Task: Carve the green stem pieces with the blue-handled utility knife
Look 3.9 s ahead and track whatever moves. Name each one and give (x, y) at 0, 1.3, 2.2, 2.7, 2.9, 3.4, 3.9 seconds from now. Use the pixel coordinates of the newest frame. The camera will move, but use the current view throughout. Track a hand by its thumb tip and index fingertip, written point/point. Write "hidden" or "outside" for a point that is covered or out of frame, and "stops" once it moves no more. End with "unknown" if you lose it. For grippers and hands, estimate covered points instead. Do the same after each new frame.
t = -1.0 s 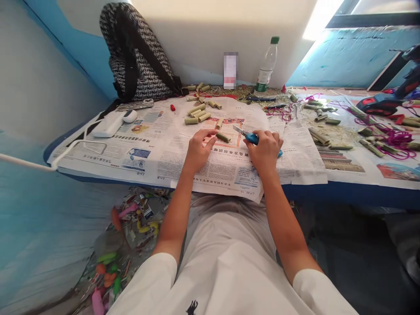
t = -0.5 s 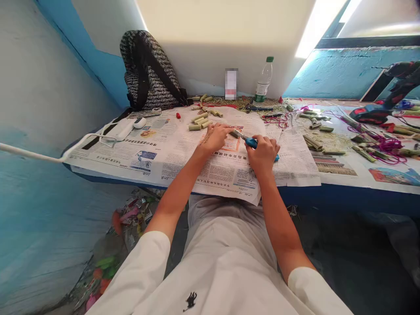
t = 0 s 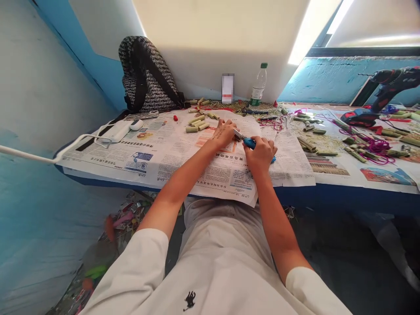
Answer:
blue-handled utility knife: (251, 144) (243, 145) stops
short green stem piece: (236, 136) (227, 136) (225, 141) (226, 139) stops
left hand: (236, 135)/(238, 137) (226, 139)/(230, 138) (225, 138)/(227, 146) (225, 137)/(224, 148) stops
right hand: (248, 143)/(249, 140) (233, 144)/(239, 146) (232, 144)/(240, 149) stops

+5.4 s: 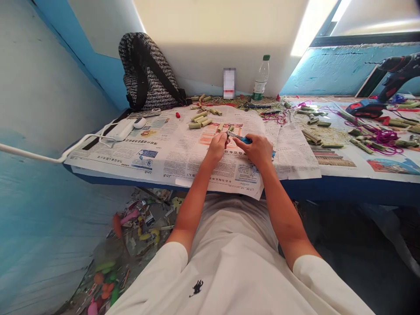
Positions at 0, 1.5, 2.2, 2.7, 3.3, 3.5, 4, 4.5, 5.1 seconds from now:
left hand: (226, 132)/(227, 143) (224, 133)/(226, 142) (225, 133)/(226, 142) (223, 132)/(226, 141) (223, 132)/(226, 142) (224, 132)/(226, 142) (223, 131)/(231, 135) stops
right hand: (234, 138)/(247, 148) (234, 140)/(246, 149) (235, 136)/(247, 147) (238, 135)/(248, 144) (240, 134)/(249, 145) (235, 137)/(247, 147) (242, 132)/(250, 144) stops

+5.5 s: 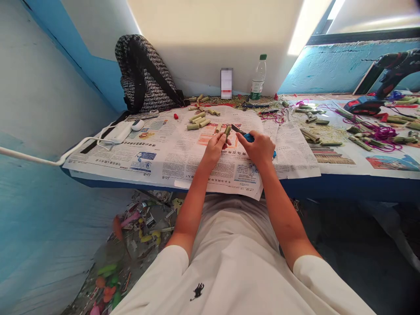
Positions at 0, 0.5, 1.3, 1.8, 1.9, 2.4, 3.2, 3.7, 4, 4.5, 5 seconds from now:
left hand: (226, 133)/(230, 138) (229, 136)/(230, 136) (231, 137)/(230, 135) (226, 133)/(226, 132) (224, 132)/(225, 131) (223, 132)/(230, 134) (224, 133)/(230, 137) (223, 133)/(226, 141) stops
right hand: (238, 134)/(248, 145) (237, 135)/(247, 145) (235, 137)/(245, 145) (234, 139)/(245, 147) (235, 136)/(246, 145) (231, 141)/(242, 148) (231, 140)/(243, 149) stops

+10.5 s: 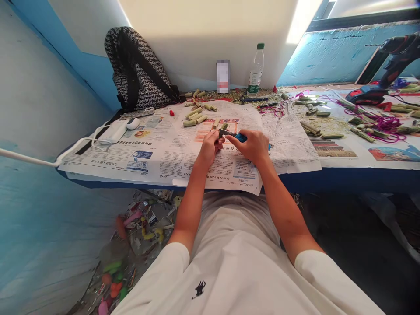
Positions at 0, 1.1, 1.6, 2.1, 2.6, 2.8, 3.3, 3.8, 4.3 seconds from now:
blue-handled utility knife: (241, 137) (244, 136) (241, 137) (245, 134) (242, 138) (245, 134) (249, 132) (244, 135) (245, 135)
right hand: (227, 136)/(240, 142) (230, 134)/(243, 143) (229, 134)/(242, 143) (231, 132)/(244, 143) (229, 135)/(243, 144) (233, 130)/(244, 141) (236, 127)/(246, 139) (232, 131)/(243, 140) (233, 132)/(243, 139)

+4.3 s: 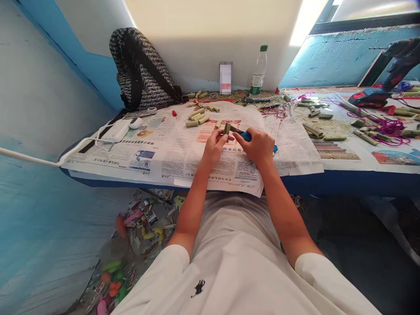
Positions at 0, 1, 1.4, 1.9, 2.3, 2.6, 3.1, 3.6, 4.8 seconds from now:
short green stem piece: (227, 129) (221, 129) (222, 129) (216, 126) stops
left hand: (228, 134)/(229, 133) (224, 128)/(222, 129) (223, 127)/(224, 127) (216, 124)/(216, 120) stops

